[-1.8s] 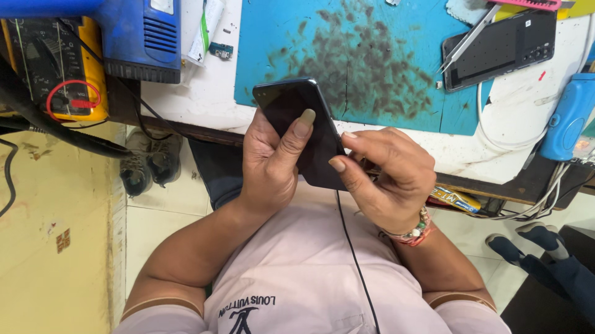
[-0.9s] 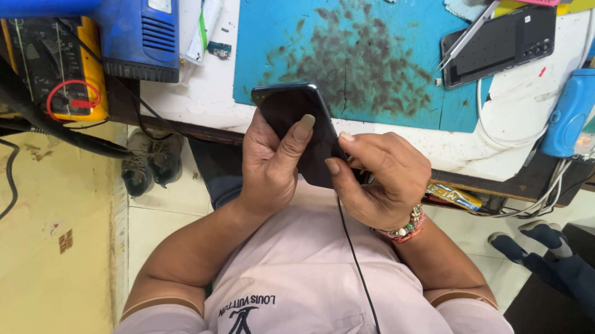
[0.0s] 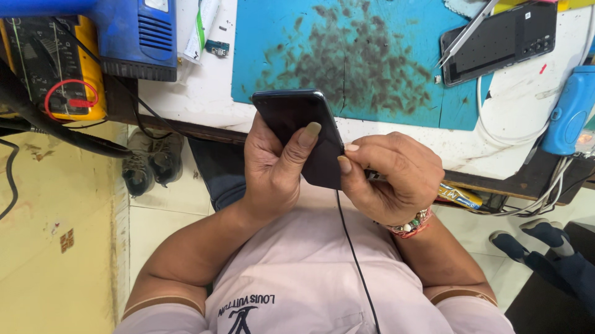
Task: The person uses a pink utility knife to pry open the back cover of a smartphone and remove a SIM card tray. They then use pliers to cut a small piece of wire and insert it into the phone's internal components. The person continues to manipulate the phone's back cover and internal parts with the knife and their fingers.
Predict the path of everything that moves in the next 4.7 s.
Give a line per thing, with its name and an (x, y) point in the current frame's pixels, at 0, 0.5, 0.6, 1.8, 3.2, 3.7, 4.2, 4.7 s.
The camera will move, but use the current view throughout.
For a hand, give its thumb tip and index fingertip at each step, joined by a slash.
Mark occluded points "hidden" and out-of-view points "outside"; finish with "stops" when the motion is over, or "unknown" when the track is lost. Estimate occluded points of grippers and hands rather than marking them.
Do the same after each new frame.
black smartphone: (302, 136) (301, 137) (300, 136) (324, 146) (334, 138) (347, 126) (351, 110) (351, 109)
pink utility knife: (545, 1) hidden hidden hidden (419, 111) (415, 88) (437, 68) (424, 72)
left hand: (310, 132)/(304, 113) (311, 135)/(302, 112) (311, 133)/(302, 111) (333, 143)/(330, 119) (336, 99)/(348, 87) (353, 82)/(365, 83) (352, 64)/(366, 63) (356, 65)/(369, 62)
right hand: (342, 153)/(353, 149) (341, 152)/(351, 149) (340, 151)/(351, 147) (355, 174)/(372, 173) (397, 131)/(393, 121) (397, 110)/(389, 113) (416, 98)/(407, 88) (396, 104)/(393, 99)

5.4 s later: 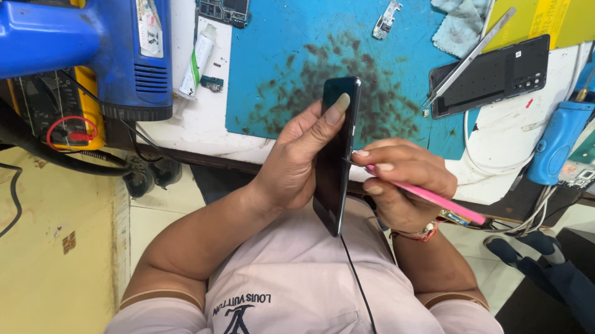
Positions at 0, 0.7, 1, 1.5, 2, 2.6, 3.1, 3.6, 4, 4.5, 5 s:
black smartphone: (336, 156) (335, 166) (324, 145) (321, 145) (321, 156) (330, 161) (328, 149) (319, 138) (313, 118) (305, 88) (296, 105)
pink utility knife: (420, 192) (387, 185) (452, 173) (429, 180) (431, 190) (417, 157) (437, 159) (395, 140) (438, 121) (470, 114) (414, 148)
tiny metal phone part: hidden hidden hidden hidden hidden hidden hidden hidden (374, 121) (392, 130) (362, 158)
left hand: (333, 108)/(351, 105) (336, 113)/(354, 141) (325, 100)/(343, 105) (328, 123)/(321, 103) (328, 135)/(316, 114) (335, 143)/(330, 111) (334, 122)/(332, 100) (334, 123)/(313, 101) (320, 103)/(305, 82) (297, 81)/(270, 41) (357, 181)/(365, 151)
right hand: (371, 187)/(382, 167) (362, 162)/(357, 160) (401, 157)/(417, 131) (395, 170)/(395, 148) (394, 179)/(392, 161) (389, 161)/(378, 151) (424, 153)/(407, 137) (363, 143)/(387, 127) (384, 125)/(415, 122) (403, 136)/(429, 124) (374, 160)/(406, 141)

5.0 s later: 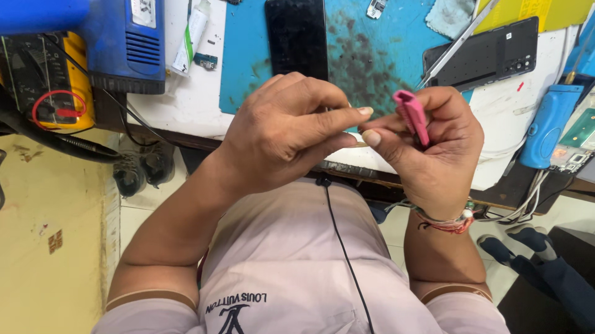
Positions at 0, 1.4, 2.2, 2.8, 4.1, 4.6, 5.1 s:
pink utility knife: (412, 118) (418, 125) (413, 116) (440, 117) (371, 148) (393, 139) (377, 64)
tiny metal phone part: (362, 131) (368, 154) (366, 156) (364, 152) hidden (349, 155) (280, 111)
left hand: (358, 147)/(366, 114) (364, 163)/(369, 144) (363, 168)/(365, 153) (366, 159)/(356, 149) (355, 162)/(351, 154) (344, 160)/(342, 152) (283, 119)/(277, 116)
right hand: (373, 132)/(405, 112) (376, 147)/(400, 127) (378, 150)/(391, 129) (396, 141)/(405, 136) (367, 153)/(395, 153) (368, 143)/(388, 146) (358, 68)/(371, 55)

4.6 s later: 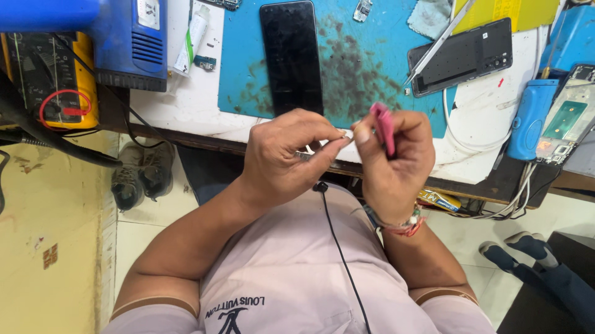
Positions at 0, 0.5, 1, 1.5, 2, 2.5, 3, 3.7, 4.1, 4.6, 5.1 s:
pink utility knife: (384, 130) (365, 60) hidden hidden hidden hidden hidden (390, 64) stops
yellow glue tube: (439, 200) (439, 200) (439, 200) (439, 200) (439, 200) (439, 200) (439, 200) (439, 200) (439, 200) (453, 206) hidden
tiny metal phone part: (345, 135) (278, 101) (284, 109) (286, 108) (287, 108) (288, 109) (290, 109) (304, 116) (306, 114) (312, 119) (336, 147)
left hand: (340, 141)/(338, 133) (282, 109)/(275, 106) (285, 112)/(277, 109) (286, 111)/(278, 108) (288, 112)/(280, 109) (289, 113)/(281, 111) (291, 111)/(283, 109) (305, 119)/(300, 114) (309, 117)/(303, 113) (314, 121)/(307, 117) (330, 148)/(331, 143)
right hand: (361, 127)/(380, 129) (348, 59)/(359, 45) outside outside outside outside outside (381, 209)/(390, 199) (379, 214)/(388, 210) (437, 210)/(438, 197) (432, 206)/(455, 210)

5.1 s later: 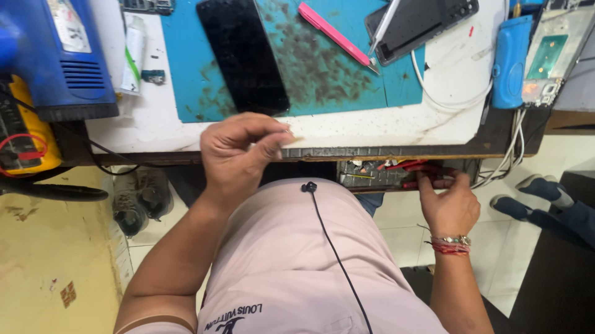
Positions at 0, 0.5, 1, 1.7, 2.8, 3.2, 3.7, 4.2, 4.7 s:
red-handled cutting pliers: (418, 173) (424, 176) (414, 207) (298, 196) (310, 203) (311, 211) (312, 219) (315, 221) (317, 224)
tiny metal phone part: (289, 133) (303, 165) (302, 145) (311, 156) (315, 171) (314, 181) (311, 188) stops
left hand: (283, 135)/(283, 130) (289, 166)/(294, 156) (300, 153)/(297, 152) (311, 163)/(304, 156) (304, 175)/(312, 165) (300, 177)/(313, 172) (295, 192)/(308, 180) stops
right hand: (422, 176)/(447, 176) (435, 173)/(453, 171) (440, 198)/(424, 185) (344, 187)/(318, 202) (340, 195)/(321, 218) (339, 201)/(317, 225) (339, 205)/(321, 233) (336, 207)/(323, 234) (335, 212)/(327, 240)

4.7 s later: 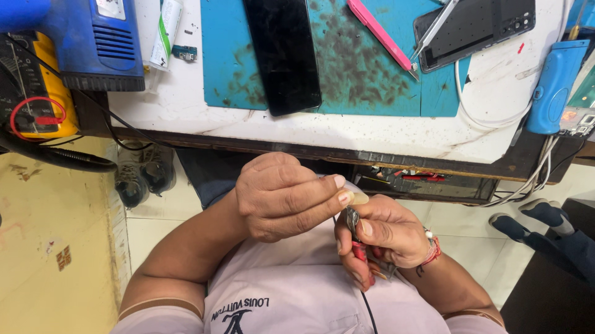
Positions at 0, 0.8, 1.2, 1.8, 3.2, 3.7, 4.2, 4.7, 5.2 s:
red-handled cutting pliers: (360, 245) (397, 178) (408, 117) (424, 95) stops
metal tweezers: (435, 28) (435, 28) (435, 28) (435, 28) (414, 118) (373, 145) (362, 158) (359, 168) (356, 169)
tiny metal phone part: (348, 204) (346, 166) (347, 162) hidden (332, 117) (332, 127) (337, 145) (336, 154) (338, 159)
left hand: (330, 205)/(346, 195) (342, 172)/(337, 165) (342, 169)/(338, 168) (343, 159)/(340, 149) (331, 122)/(323, 120) (333, 133)/(328, 125) (330, 147)/(332, 133) (323, 154)/(333, 139) (332, 161)/(334, 145)
right hand: (363, 224)/(349, 251) (412, 176)/(386, 157) (398, 117)/(413, 96) (345, 154)/(354, 142) (426, 186)/(416, 99) (375, 162)/(392, 122) (352, 163)/(358, 144) (353, 168)/(359, 155) (355, 166)/(361, 158)

